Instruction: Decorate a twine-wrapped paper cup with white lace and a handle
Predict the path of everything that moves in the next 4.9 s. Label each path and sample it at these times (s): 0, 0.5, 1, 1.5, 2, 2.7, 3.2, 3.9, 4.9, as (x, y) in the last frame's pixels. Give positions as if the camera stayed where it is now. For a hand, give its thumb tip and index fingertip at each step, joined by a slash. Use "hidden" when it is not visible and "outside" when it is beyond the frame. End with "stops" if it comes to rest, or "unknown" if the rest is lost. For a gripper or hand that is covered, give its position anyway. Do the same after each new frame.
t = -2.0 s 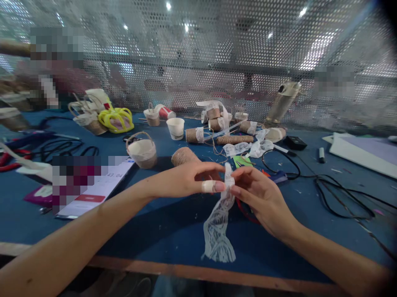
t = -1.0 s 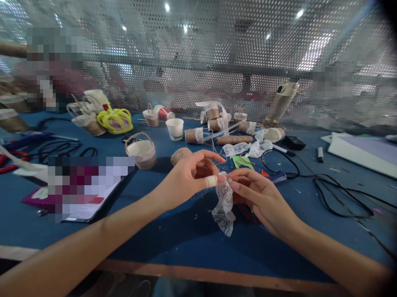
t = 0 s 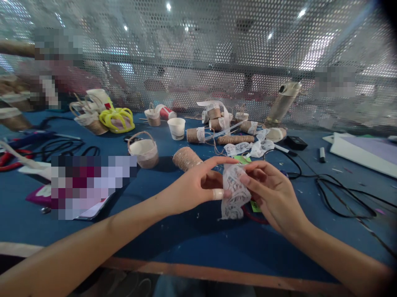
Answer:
white lace strip: (234, 191) (227, 183) (225, 176) (229, 182) (231, 178) (229, 188) (233, 185) (231, 187) (229, 186)
left hand: (233, 194)/(238, 164) (227, 178)/(234, 167) (223, 168)/(223, 156) (226, 173)/(230, 162) (225, 173)/(233, 166) (233, 187)/(241, 182) (222, 170)/(233, 165) (226, 176)/(237, 174) (227, 175)/(235, 172)
right hand: (243, 175)/(246, 170) (226, 206)/(227, 165) (223, 206)/(223, 175) (221, 204)/(220, 194) (225, 215)/(223, 187) (243, 177)/(245, 175) (242, 184)/(250, 180) (241, 179)/(248, 175) (237, 186)/(244, 167)

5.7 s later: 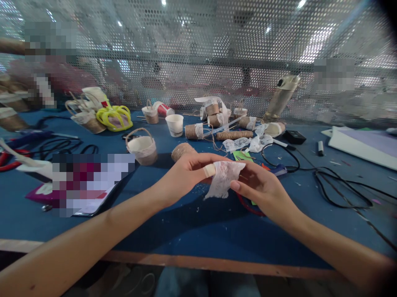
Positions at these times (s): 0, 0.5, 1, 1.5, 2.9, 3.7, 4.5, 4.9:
white lace strip: (223, 178) (224, 176) (223, 179) (221, 180) (227, 186) (236, 180) (235, 177) (236, 194)
left hand: (224, 167)/(233, 166) (223, 169)/(240, 165) (222, 170)/(241, 166) (219, 167)/(237, 164) (222, 166)/(233, 162) (240, 180)/(233, 168) (229, 178)/(228, 153) (233, 178)/(236, 175)
right hand: (229, 183)/(228, 171) (229, 184)/(235, 175) (234, 177)/(236, 179) (227, 190)/(232, 178) (226, 191)/(225, 175) (234, 173)/(239, 174) (238, 179)/(233, 177) (249, 184)/(229, 194)

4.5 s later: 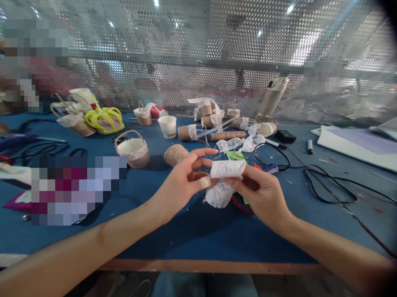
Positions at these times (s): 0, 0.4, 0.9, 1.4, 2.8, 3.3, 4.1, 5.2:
white lace strip: (224, 178) (225, 195) (225, 189) (226, 189) (217, 190) (217, 190) (223, 186) (222, 188)
left hand: (218, 179)/(217, 154) (222, 179)/(225, 176) (220, 185)/(221, 176) (219, 166)/(223, 173) (217, 171)/(214, 182) (220, 170)/(218, 177) (226, 192)/(222, 168) (213, 176)/(221, 177)
right hand: (228, 180)/(222, 178) (238, 185)/(218, 195) (238, 181)/(220, 178) (224, 174)/(223, 184) (226, 174)/(230, 191) (218, 189)/(213, 184) (217, 188)/(215, 179) (236, 182)/(223, 188)

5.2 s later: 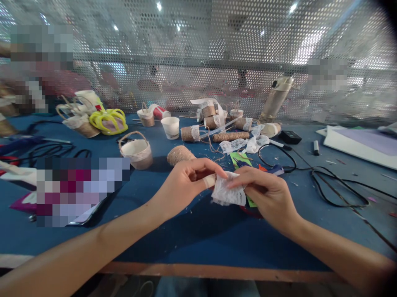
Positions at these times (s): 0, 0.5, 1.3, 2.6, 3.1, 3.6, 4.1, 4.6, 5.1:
white lace strip: (228, 191) (229, 190) (226, 178) (228, 183) (231, 178) (227, 181) (221, 175) (207, 166) (206, 168)
scissors with red and yellow handles: (246, 208) (246, 208) (246, 208) (246, 208) (246, 208) (246, 208) (246, 208) (242, 183) (253, 195)
left hand: (219, 178)/(227, 180) (218, 178)/(225, 180) (218, 163)/(225, 167) (213, 173)/(229, 179) (227, 185)/(232, 181) (226, 193)/(230, 189) (215, 186)/(225, 184) (206, 178)/(214, 169) (203, 182)/(214, 164)
right hand: (242, 184)/(229, 191) (243, 184)/(229, 193) (233, 186)/(231, 183) (240, 179)/(232, 186) (236, 178)/(236, 172) (234, 177)/(237, 168) (239, 181)/(233, 178) (248, 188)/(237, 179) (242, 208)/(241, 183)

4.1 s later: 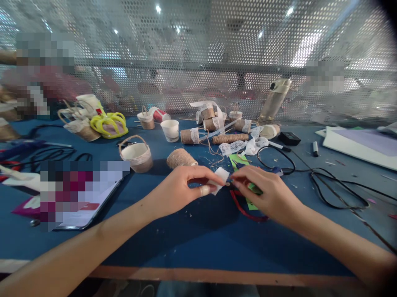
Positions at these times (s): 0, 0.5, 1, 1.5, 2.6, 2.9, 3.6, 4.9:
white lace strip: (220, 179) (206, 170) (204, 172) (217, 190) (215, 204) (215, 201) stops
scissors with red and yellow handles: (239, 198) (240, 188) (253, 200) (251, 211) (253, 223) (253, 221) stops
left hand: (214, 190)/(224, 188) (205, 182)/(212, 173) (201, 186)/(212, 169) (214, 207)/(228, 193) (221, 213)/(223, 211) (219, 211)/(218, 211) (220, 204)/(216, 210) (223, 206)/(219, 220)
right hand: (237, 184)/(232, 181) (247, 191)/(236, 182) (241, 212)/(240, 187) (238, 231)/(233, 200) (293, 216)/(245, 249) (288, 205)/(228, 243) (295, 198)/(226, 227) (254, 220)/(220, 225)

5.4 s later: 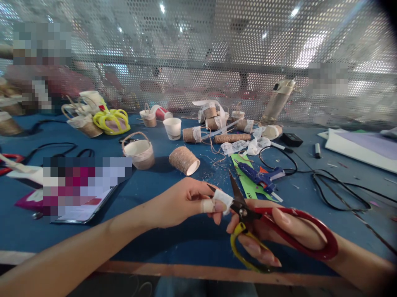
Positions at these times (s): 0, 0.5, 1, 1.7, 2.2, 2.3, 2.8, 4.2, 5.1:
white lace strip: (222, 201) (221, 201) (220, 200) (221, 202) (221, 203) (221, 204) (223, 206) (223, 211) (224, 210)
left hand: (230, 210)/(219, 225) (227, 209)/(219, 224) (227, 207)/(223, 221) (228, 211)/(223, 223) (229, 212)/(224, 223) (230, 213)/(224, 224) (234, 214)/(225, 225) (234, 220)/(226, 229) (232, 219)/(226, 228)
right hand: (273, 208)/(233, 231) (261, 200)/(228, 227) (254, 201)/(224, 221) (253, 199)/(232, 233) (254, 199)/(231, 232) (257, 195)/(229, 232) (260, 192)/(222, 226) (287, 216)/(234, 239) (290, 208)/(235, 238)

